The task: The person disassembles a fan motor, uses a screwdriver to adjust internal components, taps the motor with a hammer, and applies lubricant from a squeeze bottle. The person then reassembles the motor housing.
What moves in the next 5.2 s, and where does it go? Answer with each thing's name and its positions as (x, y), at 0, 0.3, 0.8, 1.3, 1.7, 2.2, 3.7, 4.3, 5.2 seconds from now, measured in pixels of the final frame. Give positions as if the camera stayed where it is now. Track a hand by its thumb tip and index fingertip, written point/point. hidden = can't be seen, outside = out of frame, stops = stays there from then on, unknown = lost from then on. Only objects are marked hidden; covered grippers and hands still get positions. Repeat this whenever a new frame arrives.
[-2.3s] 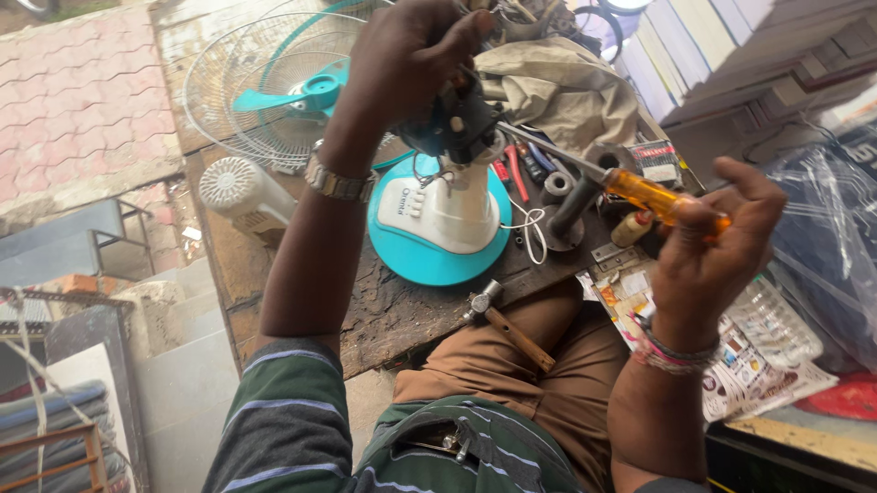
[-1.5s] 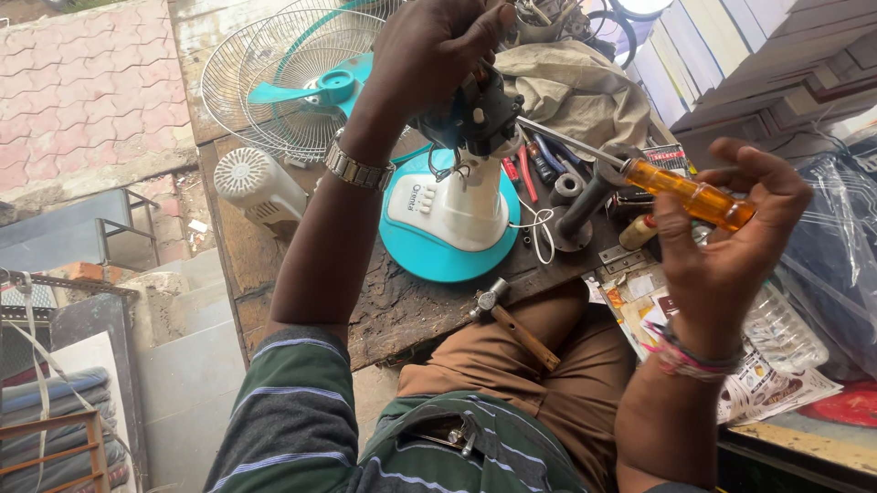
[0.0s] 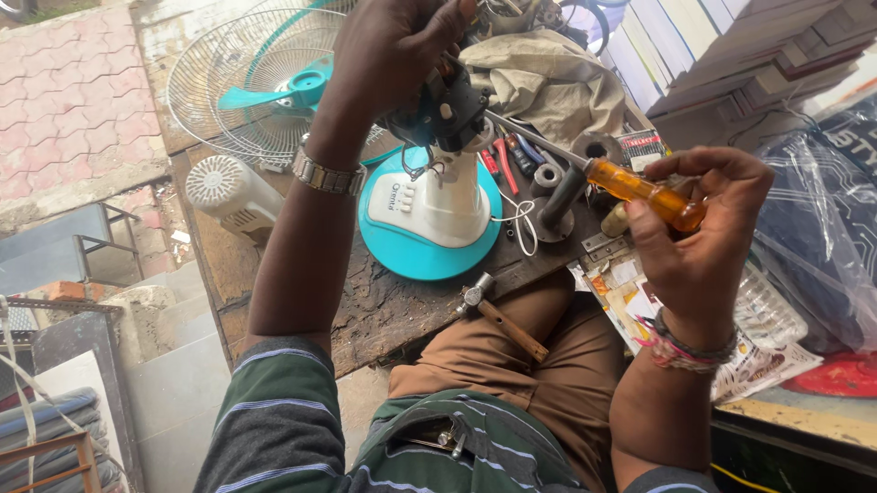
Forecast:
orange-handled screwdriver: (593, 168) (602, 165) (597, 160) (593, 159) (598, 157) (600, 154) (593, 158) (594, 151) (596, 151)
right hand: (646, 187)/(700, 164) (674, 166)/(706, 150) (654, 176)/(704, 147) (648, 177)/(702, 143) (657, 172)/(709, 143) (653, 170)/(713, 129) (646, 179)/(667, 161) (648, 172)/(679, 151) (651, 169)/(682, 150)

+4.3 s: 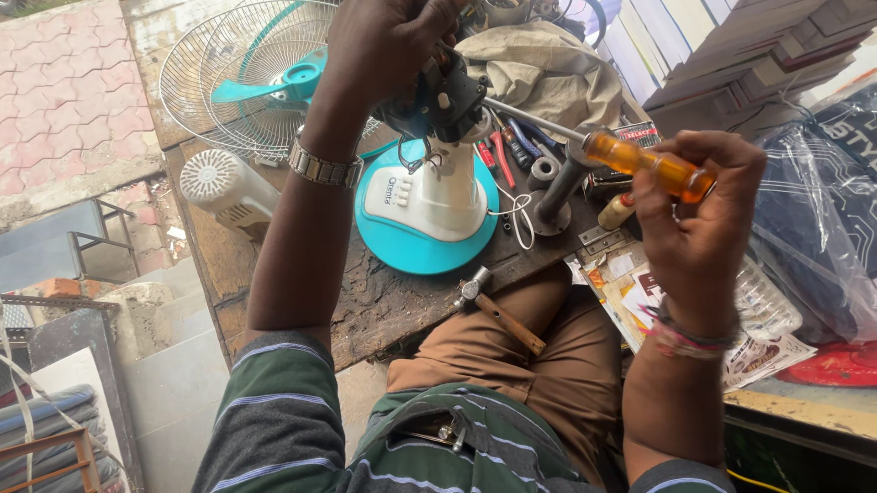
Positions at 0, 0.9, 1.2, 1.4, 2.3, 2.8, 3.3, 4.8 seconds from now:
right hand: (649, 166)/(681, 145) (652, 164)/(683, 144) (652, 160)/(678, 150) (647, 170)/(670, 154) (644, 169)/(674, 147) (654, 164)/(678, 157) (642, 166)/(684, 145) (628, 174)/(661, 156)

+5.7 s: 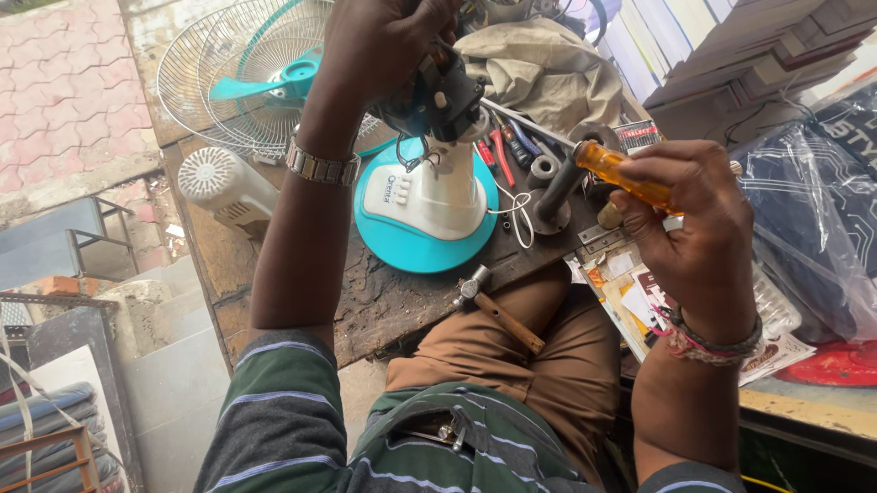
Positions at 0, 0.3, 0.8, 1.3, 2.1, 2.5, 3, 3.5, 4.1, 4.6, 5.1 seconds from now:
orange-handled screwdriver: (584, 153) (572, 172) (563, 184) (525, 222) (510, 228) (510, 225) (527, 211) (563, 196) (569, 192) (677, 169) (571, 194)
black fan motor: (434, 95) (426, 98) (423, 95) (404, 101) (401, 99) (401, 99) (401, 97) (412, 95) (425, 97) (440, 85) (444, 77)
left hand: outside/(448, 19) outside/(450, 30) (458, 8)/(450, 30) outside/(438, 27) outside/(432, 31) outside/(431, 30) outside/(431, 22) outside/(439, 21) outside/(448, 22) outside outside/(434, 6)
right hand: (614, 194)/(640, 166) (593, 217)/(600, 189) (576, 229)/(587, 188) (524, 276)/(538, 229) (498, 294)/(511, 246) (501, 292)/(514, 240) (525, 278)/(534, 221) (563, 222)/(551, 176) (574, 210)/(574, 178) (667, 200)/(697, 173) (581, 220)/(598, 181)

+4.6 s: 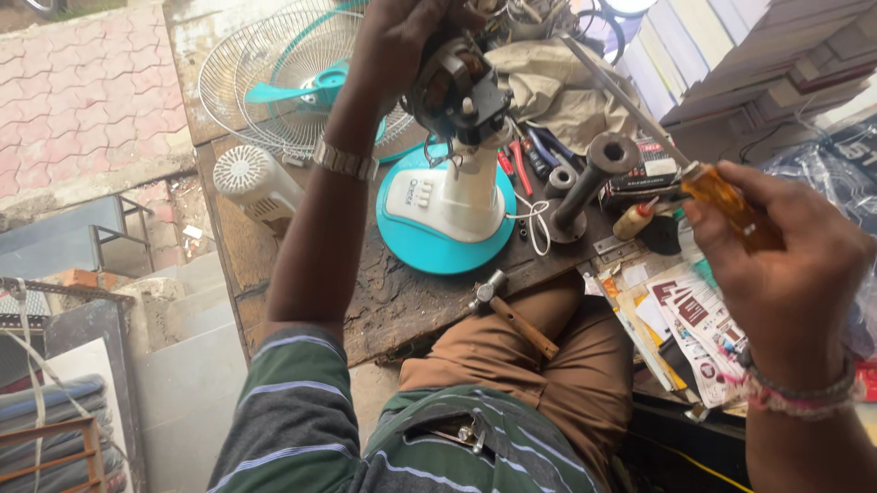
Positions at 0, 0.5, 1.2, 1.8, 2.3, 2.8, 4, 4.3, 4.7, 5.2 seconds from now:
orange-handled screwdriver: (689, 173) (586, 195) (592, 180) (588, 180) (607, 147) (612, 141) (611, 145) (612, 141) (611, 142) (607, 149)
black fan motor: (459, 89) (464, 82) (469, 81) stops
right hand: (679, 202)/(709, 177) (595, 220)/(613, 182) (604, 206)/(618, 169) (594, 210)/(620, 164) (615, 173)/(655, 130) (621, 160)/(650, 134) (623, 175)/(652, 138) (624, 168)/(653, 136) (620, 165)/(652, 134) (614, 184)/(650, 135)

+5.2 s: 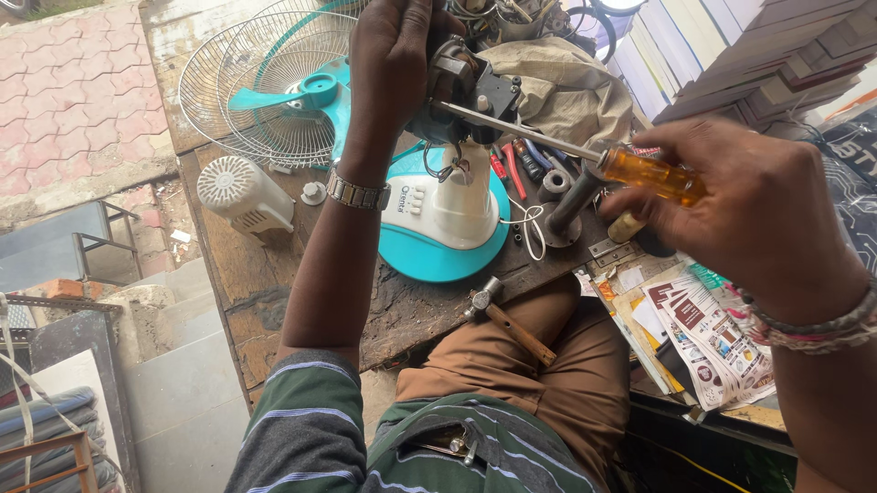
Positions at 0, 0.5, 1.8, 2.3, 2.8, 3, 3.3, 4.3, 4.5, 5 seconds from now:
right hand: (614, 198)/(650, 148) (620, 181)/(656, 139) (616, 180)/(652, 142) (615, 191)/(660, 143) (624, 167)/(662, 145) (611, 194)/(663, 144) (609, 194)/(652, 144) (625, 160)/(660, 146) (613, 188)/(663, 148) (615, 181)/(665, 142)

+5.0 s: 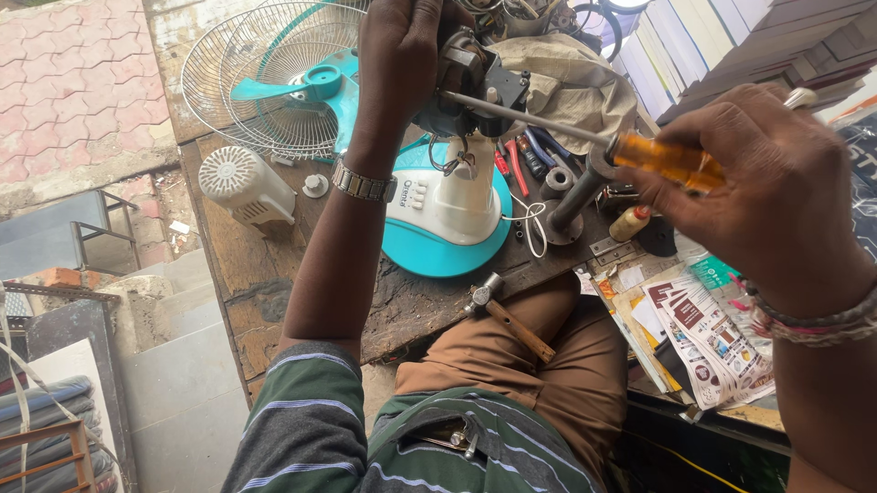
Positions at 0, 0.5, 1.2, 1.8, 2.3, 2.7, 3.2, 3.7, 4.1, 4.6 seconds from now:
right hand: (620, 179)/(671, 141) (628, 173)/(663, 137) (621, 184)/(667, 133) (628, 178)/(659, 143) (619, 188)/(647, 139) (624, 190)/(654, 141) (618, 190)/(662, 137) (618, 183)/(665, 142) (614, 188)/(657, 133) (624, 171)/(668, 120)

